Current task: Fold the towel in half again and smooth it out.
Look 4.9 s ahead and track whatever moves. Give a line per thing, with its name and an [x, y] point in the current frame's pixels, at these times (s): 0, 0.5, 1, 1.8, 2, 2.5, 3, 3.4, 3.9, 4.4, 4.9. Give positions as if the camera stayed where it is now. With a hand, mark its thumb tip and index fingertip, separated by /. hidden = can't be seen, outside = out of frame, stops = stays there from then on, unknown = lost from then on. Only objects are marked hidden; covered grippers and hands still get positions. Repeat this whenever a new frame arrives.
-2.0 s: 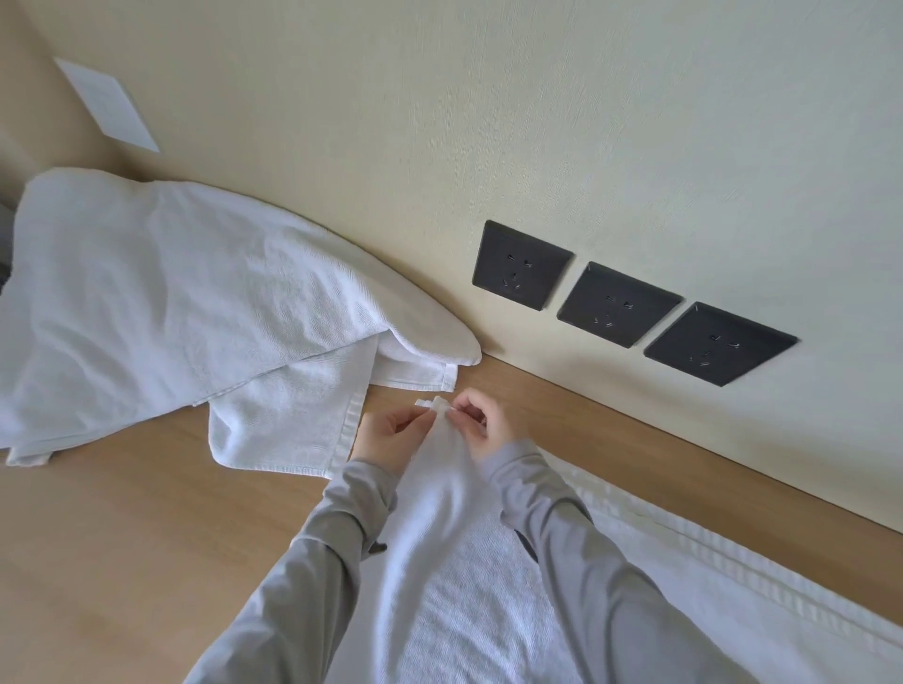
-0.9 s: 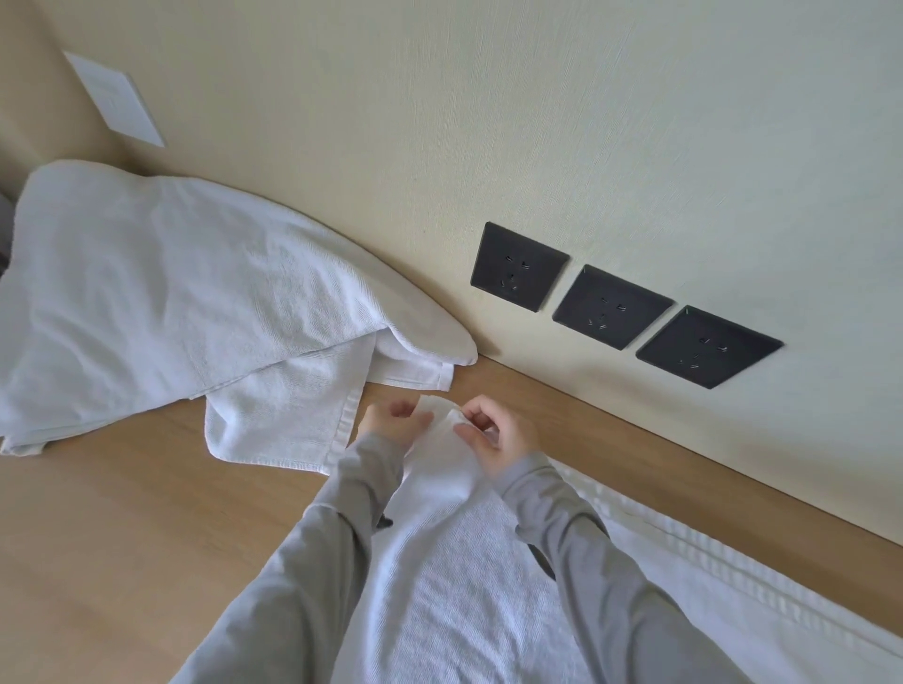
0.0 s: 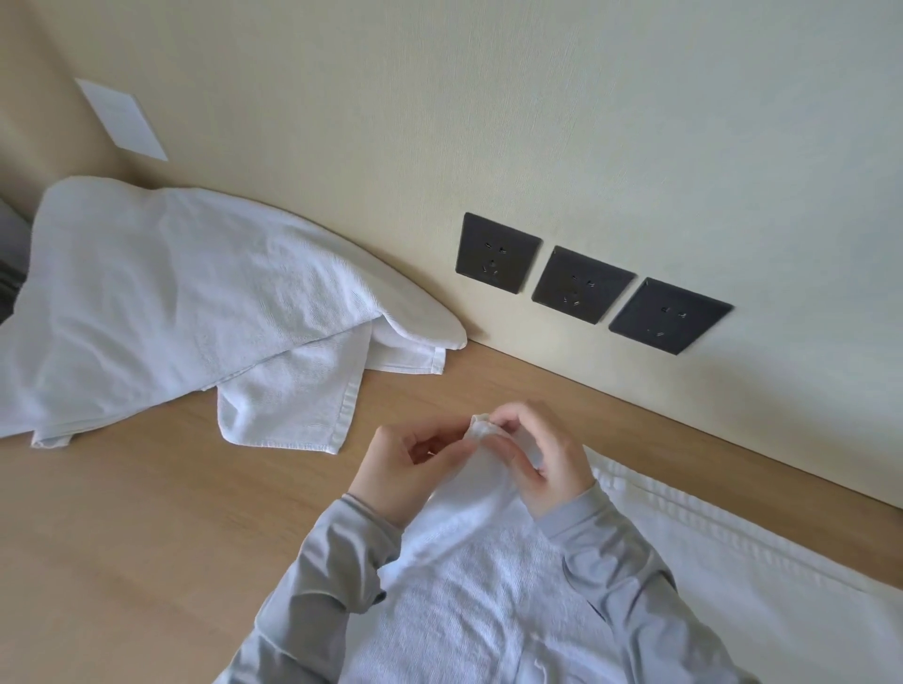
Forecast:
white towel with embossed U Hotel logo: [557, 635] [560, 663] [565, 673] [565, 661] [576, 660] [764, 675] hidden hidden hidden hidden hidden
left hand: [478, 441]/[487, 425] [473, 459]/[481, 446] [446, 507]/[437, 487] [341, 593]/[324, 604] [328, 568]/[303, 593] [435, 457]/[380, 428] unknown
right hand: [489, 427]/[486, 427] [491, 450]/[488, 424] [492, 437]/[500, 443] [554, 388]/[562, 401] [577, 376]/[581, 388] outside unknown

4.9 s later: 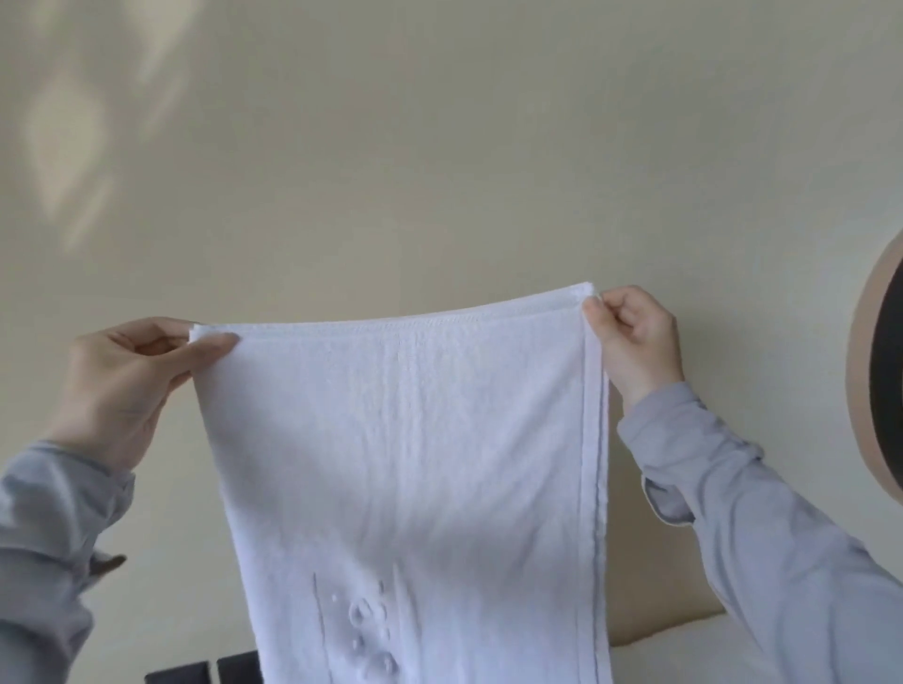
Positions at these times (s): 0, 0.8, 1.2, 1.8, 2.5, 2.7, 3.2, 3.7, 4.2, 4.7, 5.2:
white towel with embossed U Hotel logo: [423, 543] [652, 532] outside outside outside outside outside outside outside outside outside
left hand: [224, 336]/[212, 335] [448, 352]/[416, 359] [371, 669]/[333, 682] outside outside outside outside outside outside outside outside
right hand: [589, 297]/[594, 312] [713, 242]/[720, 250] [522, 407]/[529, 415] outside outside outside outside outside outside outside outside

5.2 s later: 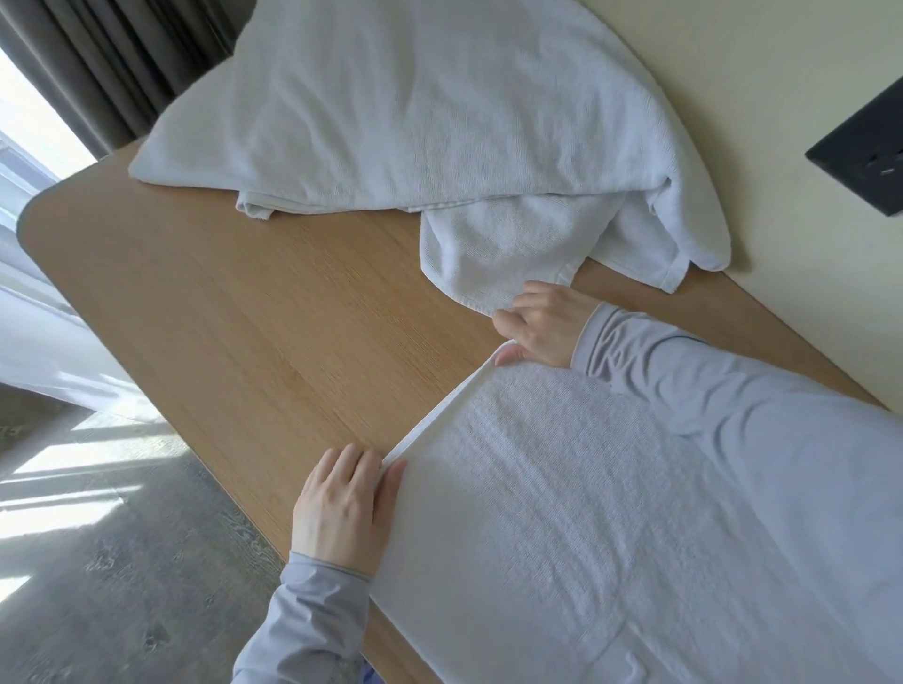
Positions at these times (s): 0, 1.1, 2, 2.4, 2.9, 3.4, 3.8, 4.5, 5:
white towel with embossed U Hotel logo: [614, 550] [652, 586] [709, 642] outside [733, 673] [707, 634] [752, 652] outside outside
left hand: [392, 447]/[368, 488] [472, 478]/[446, 418] [487, 487]/[452, 420] [600, 601]/[558, 521] [607, 602]/[563, 517] [600, 597]/[564, 518] outside outside outside
right hand: [488, 358]/[518, 324] [561, 391]/[551, 340] [709, 459]/[729, 405] [678, 626]/[672, 549] [746, 661]/[762, 580] outside outside outside outside

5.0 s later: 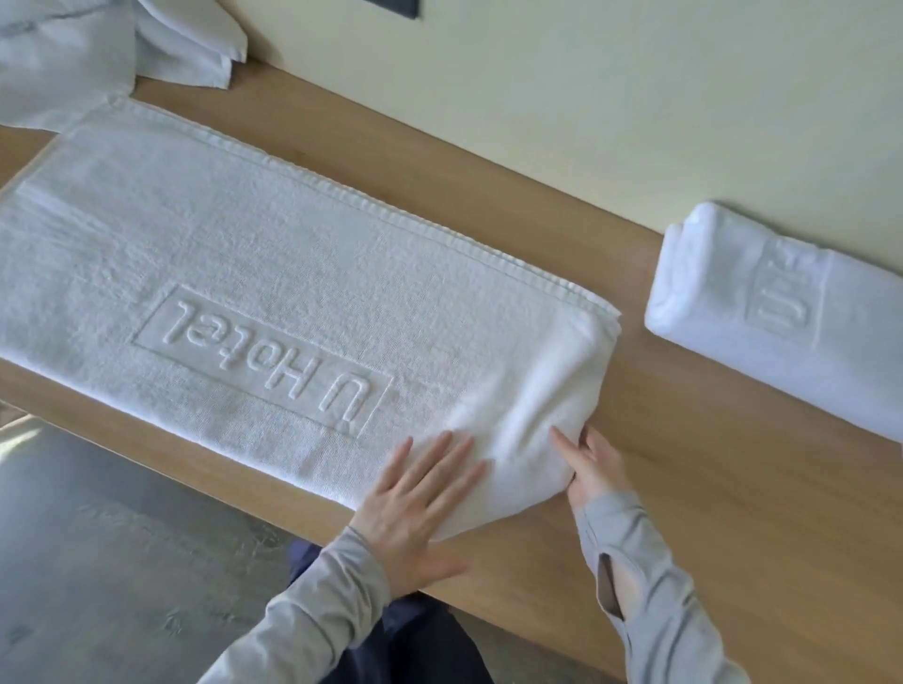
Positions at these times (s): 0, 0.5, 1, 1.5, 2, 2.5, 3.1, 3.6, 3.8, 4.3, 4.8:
white towel with embossed U Hotel logo: [289, 296] [301, 309] [302, 304] [310, 297] [306, 297] [297, 297] [310, 295] [400, 356] [400, 356] [321, 313] [306, 311]
left hand: [466, 567]/[477, 456] [471, 482]/[482, 436] [444, 453]/[435, 397] [365, 378]/[337, 323] [361, 378]/[337, 325] [375, 375]/[337, 324] [484, 258]/[490, 245] [495, 258]/[485, 252] [498, 245]/[491, 242] [484, 283]/[470, 238] [485, 283]/[471, 237]
right hand: [546, 431]/[548, 422] [530, 438]/[549, 408] [528, 539]/[553, 530] [573, 554]/[589, 547] [530, 429]/[554, 396] [472, 378]/[470, 335] [596, 303]/[595, 298] [594, 295]/[603, 291] [601, 290]/[604, 286] [564, 311]/[585, 281] [561, 352]/[592, 342]

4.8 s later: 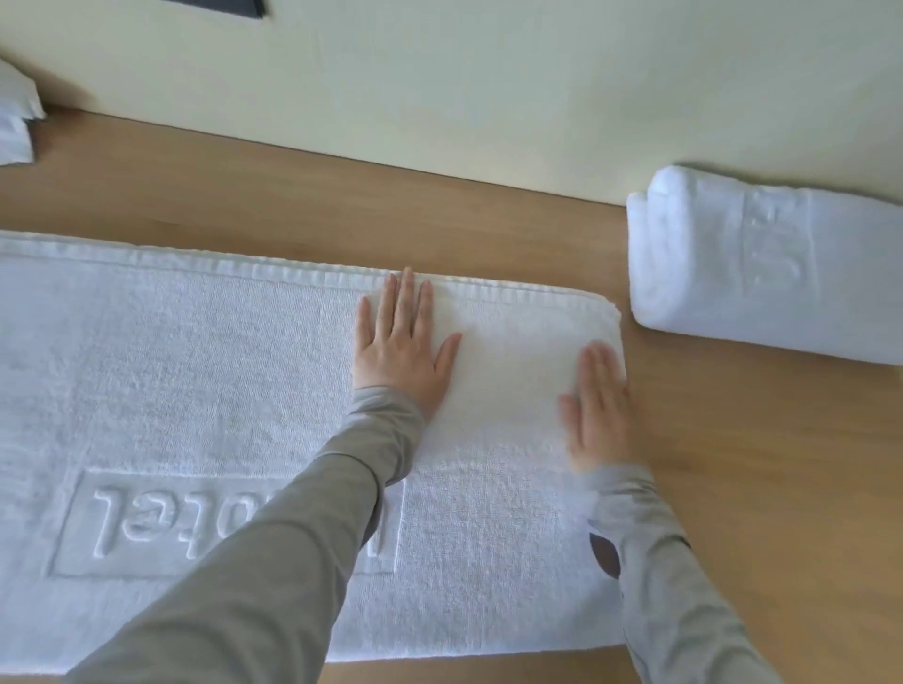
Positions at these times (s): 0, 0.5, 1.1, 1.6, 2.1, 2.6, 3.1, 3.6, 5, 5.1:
white towel with embossed U Hotel logo: [247, 437] [254, 435] [307, 474] [338, 474] [264, 541] outside outside outside outside outside
left hand: [454, 331]/[421, 276] [452, 331]/[418, 278] [474, 598]/[400, 683] [599, 590]/[506, 645] [568, 667]/[559, 676] outside outside outside outside outside
right hand: [564, 388]/[589, 358] [587, 472]/[595, 437] [562, 307]/[562, 275] [579, 304]/[566, 271] [496, 210]/[472, 197] outside outside outside outside outside

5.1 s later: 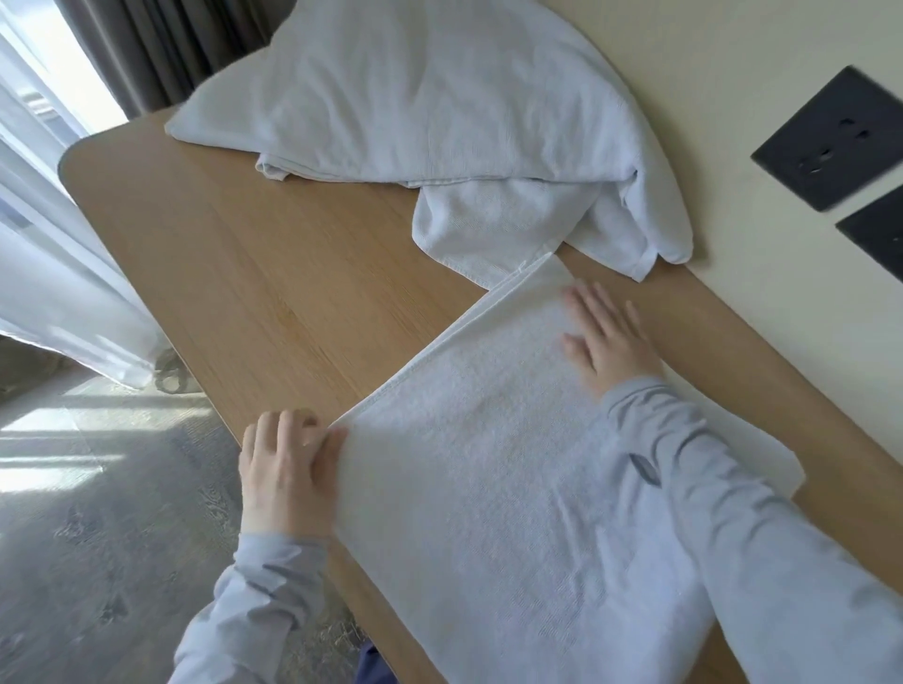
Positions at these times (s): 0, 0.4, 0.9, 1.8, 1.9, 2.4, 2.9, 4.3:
white towel with embossed U Hotel logo: [536, 487] [538, 484] [536, 492] [566, 518] [601, 536] [721, 630] [715, 627] [737, 554]
left hand: [329, 431]/[312, 433] [471, 508]/[417, 451] [605, 634]/[529, 561] [432, 541]/[413, 561] [461, 522]/[438, 549] [645, 509]/[635, 443] [633, 611]/[624, 521] [710, 391]/[662, 397]
right hand: [568, 330]/[573, 288] [569, 457]/[567, 410] [621, 568]/[600, 498] [644, 372]/[685, 382] [712, 414]/[736, 424] outside outside outside

